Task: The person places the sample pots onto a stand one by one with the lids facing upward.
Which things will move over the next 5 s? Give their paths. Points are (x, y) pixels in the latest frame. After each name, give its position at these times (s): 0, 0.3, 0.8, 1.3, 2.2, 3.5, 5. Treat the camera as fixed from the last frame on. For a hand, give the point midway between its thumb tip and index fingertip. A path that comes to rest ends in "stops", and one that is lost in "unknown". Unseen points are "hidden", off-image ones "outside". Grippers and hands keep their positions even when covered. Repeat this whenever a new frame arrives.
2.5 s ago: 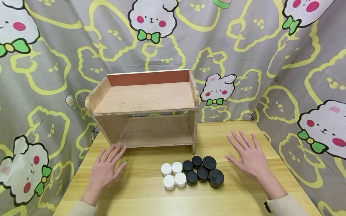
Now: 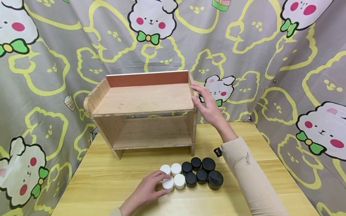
small white sample pot: (168, 184) (168, 184) (168, 184) (168, 185) (164, 175) (145, 132) (117, 83)
left hand: (170, 187) (170, 187) (170, 187) (170, 186) (167, 175) (144, 131) (116, 79)

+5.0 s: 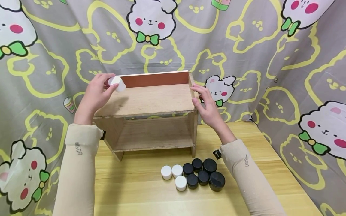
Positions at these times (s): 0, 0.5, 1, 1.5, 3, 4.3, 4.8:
left hand: (115, 80) (112, 79) (115, 82) (115, 83) (116, 84) (146, 109) (170, 151)

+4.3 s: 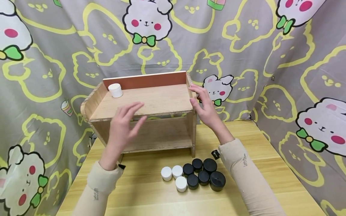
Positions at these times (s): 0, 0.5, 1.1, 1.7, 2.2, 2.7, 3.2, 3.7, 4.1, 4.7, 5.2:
small white sample pot: (167, 173) (167, 173) (167, 173) (167, 174) (167, 173) (166, 171) (164, 164) (162, 155) (157, 147) (152, 133) (142, 115)
left hand: (144, 111) (169, 152) (170, 168) (170, 174) (169, 174) (167, 171) (166, 164) (164, 155) (160, 148) (153, 133) (142, 115)

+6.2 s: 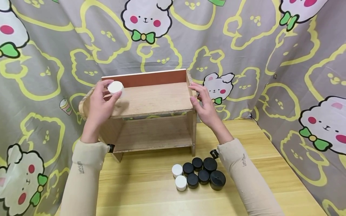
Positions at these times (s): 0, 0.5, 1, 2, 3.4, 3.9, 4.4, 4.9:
small white sample pot: (116, 89) (107, 87) (107, 89) (109, 94) stops
left hand: (116, 86) (107, 83) (105, 85) (107, 89) (105, 86) (115, 94) (148, 125) (174, 159)

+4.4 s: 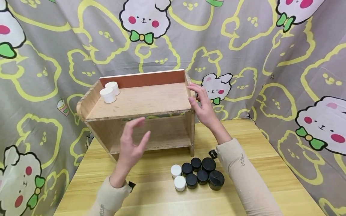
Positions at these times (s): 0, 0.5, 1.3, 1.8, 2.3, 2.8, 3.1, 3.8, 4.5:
small white sample pot: (176, 170) (176, 170) (176, 170) (176, 170) (176, 169) (174, 164) (173, 161) (168, 148) (157, 127)
left hand: (146, 126) (173, 160) (178, 170) (178, 171) (178, 169) (176, 165) (175, 161) (170, 148) (157, 125)

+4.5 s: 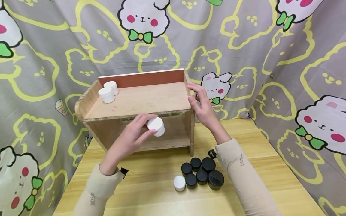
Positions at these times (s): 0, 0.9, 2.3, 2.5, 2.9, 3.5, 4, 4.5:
small white sample pot: (156, 127) (137, 100) (122, 85) (121, 84) (122, 86) (123, 87) stops
left hand: (156, 125) (135, 99) (120, 80) stops

